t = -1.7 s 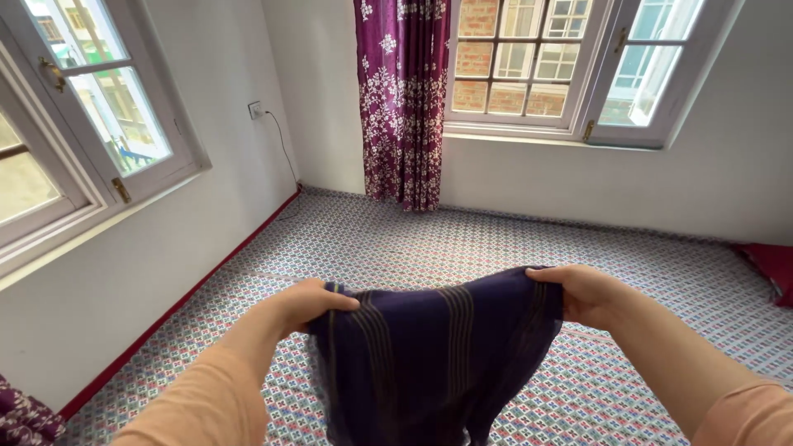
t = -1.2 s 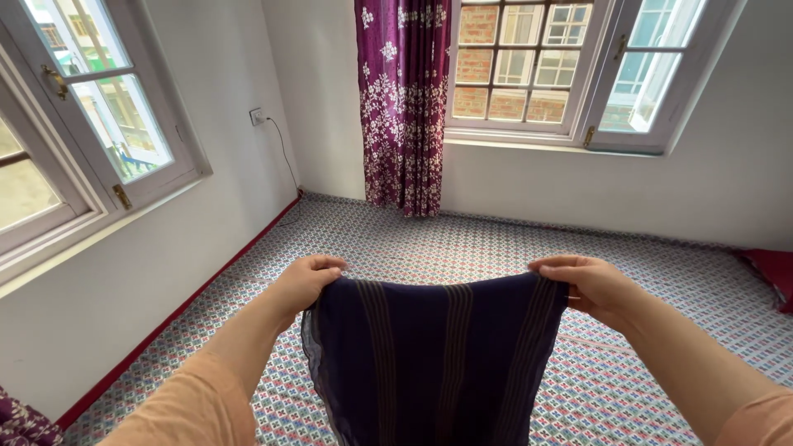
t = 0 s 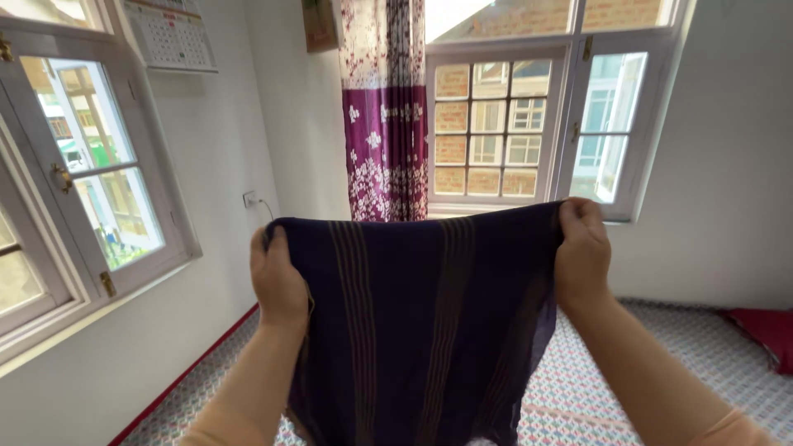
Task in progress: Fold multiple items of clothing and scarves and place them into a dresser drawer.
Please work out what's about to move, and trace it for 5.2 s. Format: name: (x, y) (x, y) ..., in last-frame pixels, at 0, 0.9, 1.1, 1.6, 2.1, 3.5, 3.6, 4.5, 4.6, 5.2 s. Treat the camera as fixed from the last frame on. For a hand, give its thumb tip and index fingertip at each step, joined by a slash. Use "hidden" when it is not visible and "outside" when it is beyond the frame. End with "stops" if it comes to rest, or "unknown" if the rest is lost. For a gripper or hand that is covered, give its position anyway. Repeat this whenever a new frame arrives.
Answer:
navy striped scarf: (419, 328) (444, 328) (417, 352) (377, 369) (343, 392) (336, 426) (334, 421) (350, 356) (348, 352) (407, 337)
left hand: (281, 232)/(290, 228) (418, 190)/(405, 195) (427, 236)/(397, 225) (359, 312)/(361, 300) (349, 326)/(355, 297) (306, 347)/(311, 343) (316, 336)/(326, 325) (286, 340)/(304, 345) (340, 397)/(353, 397) (296, 406)/(321, 373)
right hand: (559, 209)/(549, 210) (430, 155)/(415, 137) (415, 249)/(401, 220) (419, 276)/(416, 278) (373, 355)/(373, 332) (384, 373)/(393, 357) (362, 371)/(372, 325) (362, 309)/(356, 319) (366, 296)/(358, 303) (469, 250)/(445, 256)

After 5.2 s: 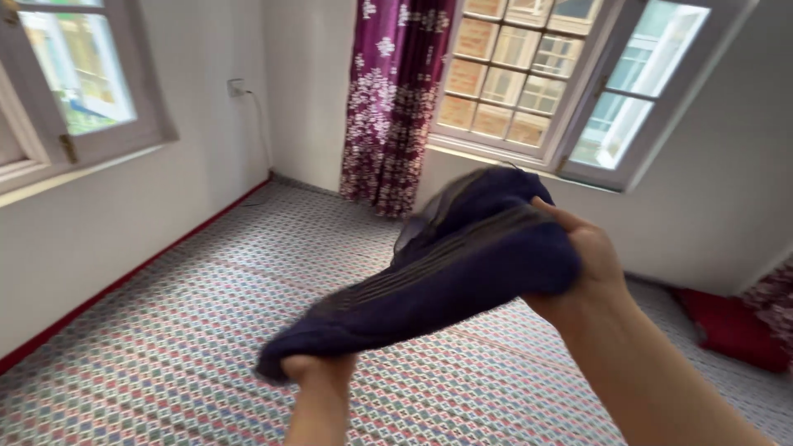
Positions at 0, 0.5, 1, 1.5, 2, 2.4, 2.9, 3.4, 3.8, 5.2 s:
navy striped scarf: (428, 282) (461, 311) (399, 333) (334, 337) (396, 370) (447, 362) (527, 390) (598, 443) outside hidden
left hand: (282, 329)/(314, 297) (376, 305)/(409, 282) (386, 302)/(417, 279) (353, 372)/(335, 347) (288, 408)/(314, 400) (390, 354)/(384, 345) (460, 390)/(468, 359) (544, 351)/(543, 349) (600, 422)/(595, 432) unknown
right hand: (542, 196)/(507, 197) (608, 241)/(579, 247) (415, 235)/(390, 237) (408, 311)/(410, 330) (471, 313)/(458, 317) (515, 334)/(535, 308) (594, 387)/(587, 344) outside outside unknown

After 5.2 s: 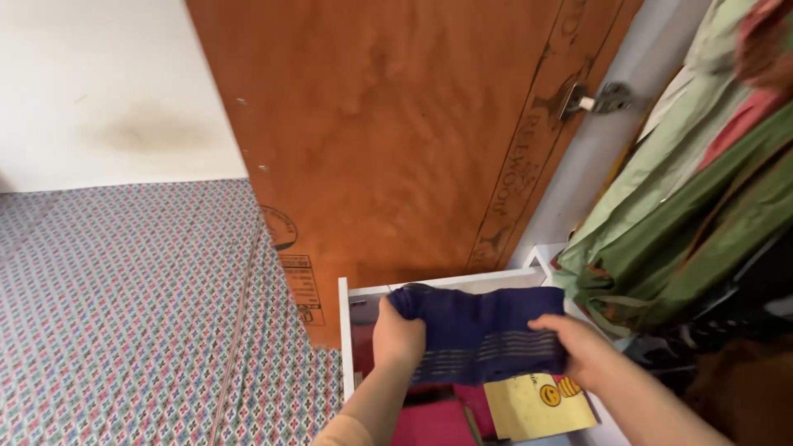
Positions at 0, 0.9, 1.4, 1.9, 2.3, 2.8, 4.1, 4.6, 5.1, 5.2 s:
navy striped scarf: (481, 332) (412, 325) (411, 325) (407, 338) (410, 325) (413, 331) (403, 344) stops
left hand: (415, 319)/(400, 301) (425, 328)/(414, 303) (412, 350)/(396, 319) (391, 333)/(376, 324) (409, 328)/(397, 311) (405, 356)/(400, 316) (377, 349)/(373, 322) (373, 349)/(346, 331) stops
right hand: (534, 320)/(534, 327) (438, 341)/(447, 326) (436, 315)/(446, 294) (419, 327)/(430, 308) (419, 326)/(428, 306) (427, 350)/(428, 310) (416, 418)/(410, 409) outside/(393, 445) (414, 384)/(422, 352) (433, 374)/(460, 356)

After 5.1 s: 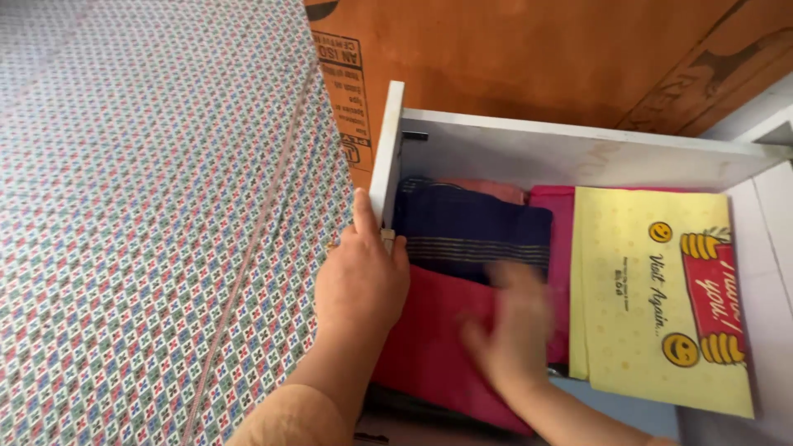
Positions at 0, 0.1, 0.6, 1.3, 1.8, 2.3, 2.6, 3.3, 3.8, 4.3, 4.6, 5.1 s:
left hand: (400, 240)/(352, 193) (401, 240)/(352, 193) (400, 242)/(354, 195) (395, 241)/(346, 195) (394, 242)/(344, 194) (395, 243)/(348, 191) (395, 243)/(348, 196) (401, 222)/(351, 184) outside unknown
right hand: (465, 317)/(495, 268) (503, 306)/(564, 290) (469, 310)/(510, 264) (431, 245)/(450, 210) (408, 229)/(438, 187) (415, 248)/(429, 209) (476, 214)/(506, 191) (484, 213)/(517, 189) outside/(22, 121) unknown

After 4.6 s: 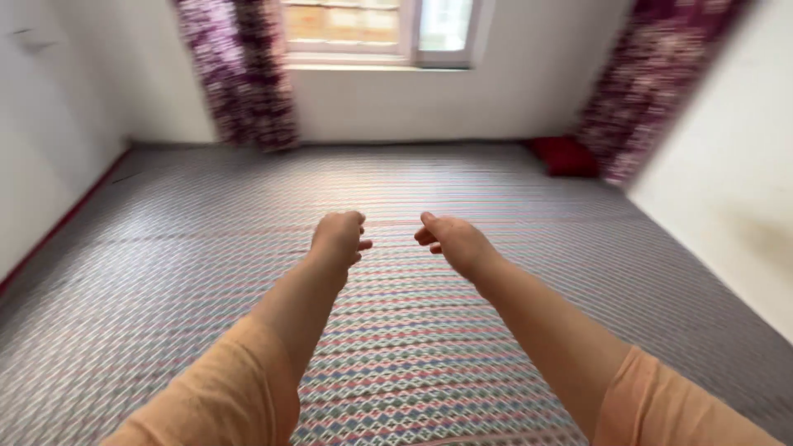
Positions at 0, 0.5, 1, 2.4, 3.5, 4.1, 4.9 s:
yellow fabric bag with black straps: hidden outside outside outside (146, 386) (291, 257) (496, 404)
clear plastic pouch with dark contents: hidden outside outside outside (173, 362) (322, 250) (464, 330)
white and red printed plastic bag: hidden hidden outside outside outside (275, 323) (404, 380)
left hand: (361, 218)/(360, 222) (92, 256)/(101, 261) (49, 383)/(58, 390) outside outside (258, 269)/(286, 267) (454, 375)/(467, 380)
right hand: (426, 214)/(418, 240) (174, 228)/(183, 247) (67, 327)/(80, 343) outside (144, 388)/(152, 392) (290, 250)/(319, 244) (480, 412)/(506, 391)

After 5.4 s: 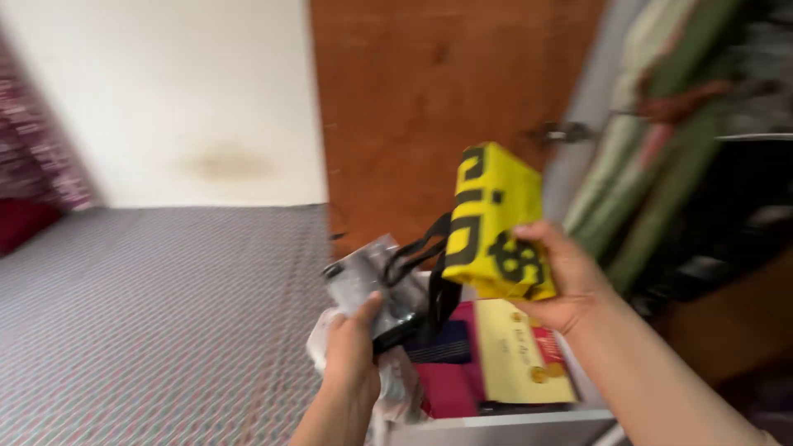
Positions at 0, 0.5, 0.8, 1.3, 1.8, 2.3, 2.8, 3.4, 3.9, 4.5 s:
yellow fabric bag with black straps: (498, 223) (611, 252) (556, 318) (524, 413) (532, 418) (537, 428) stops
clear plastic pouch with dark contents: (378, 291) (491, 248) (503, 252) (483, 307) (482, 342) (504, 354) (510, 429) (496, 425) (491, 420) (489, 373)
white and red printed plastic bag: (372, 372) (462, 290) (474, 280) (454, 324) (452, 352) (443, 346) (436, 351) (436, 352) (436, 351) (443, 311)
left hand: (378, 297)/(377, 301) (487, 257)/(475, 258) (501, 261)/(492, 262) (486, 317)/(478, 321) (481, 351)/(477, 350) (459, 342)/(452, 333) (448, 350)/(439, 339) (451, 350)/(443, 342) (450, 350)/(443, 345) (466, 311)/(458, 314)
right hand: (519, 230)/(492, 223) (619, 259)/(603, 251) (565, 323)/(555, 299) (534, 406)/(528, 401) (529, 397)/(530, 397) (514, 372)/(512, 362) (523, 428)/(513, 420) (500, 417)/(495, 408) (497, 411)/(488, 405) (472, 331)/(472, 301)

